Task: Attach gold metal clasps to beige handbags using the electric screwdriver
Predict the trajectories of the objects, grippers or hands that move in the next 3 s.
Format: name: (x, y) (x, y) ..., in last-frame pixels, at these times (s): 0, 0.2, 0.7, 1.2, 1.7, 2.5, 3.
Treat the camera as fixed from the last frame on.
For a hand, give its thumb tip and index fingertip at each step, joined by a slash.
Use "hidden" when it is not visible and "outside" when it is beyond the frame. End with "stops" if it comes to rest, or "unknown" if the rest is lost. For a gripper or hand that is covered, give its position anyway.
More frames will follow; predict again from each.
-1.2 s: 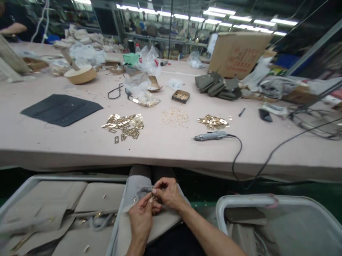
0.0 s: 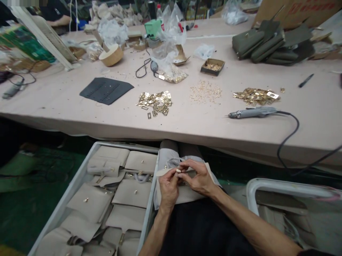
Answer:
beige handbag: (185, 185) (184, 186) (189, 185) (191, 183) (191, 182) stops
gold metal clasp plate: (178, 171) (178, 173) (177, 177) (179, 174) (181, 168) (183, 169) (182, 163)
left hand: (180, 173)/(181, 169) (179, 174)/(180, 170) (179, 177)/(180, 174) (181, 174)/(182, 172) (183, 170)/(182, 167) (185, 169)/(185, 167) (185, 163)/(183, 163)
right hand: (180, 175)/(179, 167) (181, 175)/(178, 172) (181, 179)/(179, 181) (184, 176)/(182, 176) (186, 170)/(182, 170) (187, 166)/(186, 165) (240, 129)/(241, 127)

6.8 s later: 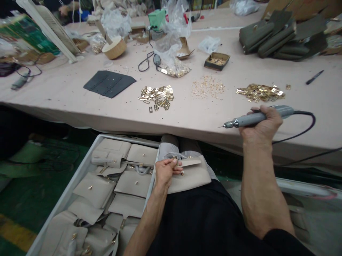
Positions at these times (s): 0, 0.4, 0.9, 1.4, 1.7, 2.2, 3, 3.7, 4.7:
grey electric screwdriver: hidden (223, 130) (204, 139) (196, 142) (194, 143) (192, 146) (194, 145) (197, 145) (202, 145)

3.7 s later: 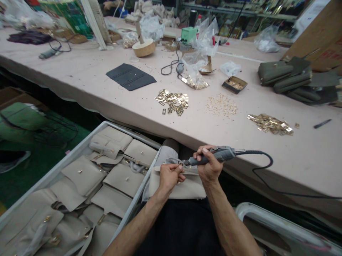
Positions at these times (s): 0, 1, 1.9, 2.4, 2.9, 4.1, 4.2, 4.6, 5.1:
beige handbag: (179, 184) (182, 187) (182, 186) (183, 185) (188, 185) stops
grey electric screwdriver: (210, 157) (214, 158) (214, 156) (214, 155) (214, 156) (218, 156) (218, 156) (219, 157) (219, 159)

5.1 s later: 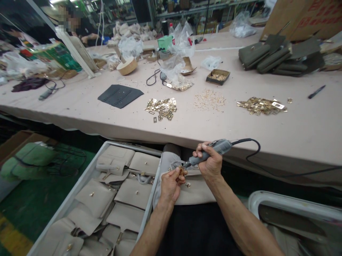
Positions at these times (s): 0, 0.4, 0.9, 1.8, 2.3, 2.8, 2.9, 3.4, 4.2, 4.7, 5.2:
right hand: (204, 146)/(206, 147) (204, 147)/(206, 148) (203, 150)/(205, 151) (198, 152)/(201, 152) (202, 150)/(204, 151) (204, 149)/(206, 150) (204, 149)/(206, 150) (205, 148)/(208, 149) (205, 149)/(208, 150) stops

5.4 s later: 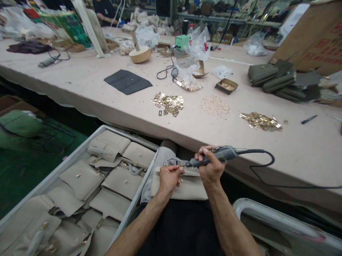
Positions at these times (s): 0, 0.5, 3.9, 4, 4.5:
grey electric screwdriver: (212, 158) (211, 159) hidden (214, 155) (217, 154)
left hand: (185, 166)/(184, 169) (185, 167)/(184, 169) (180, 165)/(181, 165) (181, 164)/(181, 165) (179, 162)/(181, 165)

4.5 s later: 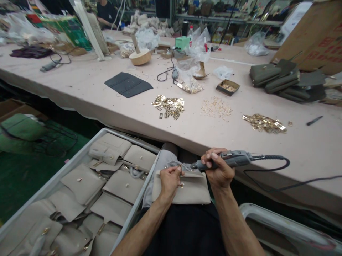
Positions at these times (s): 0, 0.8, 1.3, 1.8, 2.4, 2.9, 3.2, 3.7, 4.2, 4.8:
grey electric screwdriver: (221, 161) (224, 159) (251, 136) (246, 134) (240, 132) stops
right hand: (213, 155)/(215, 155) (217, 153)/(219, 153) (245, 128)/(249, 131) unknown

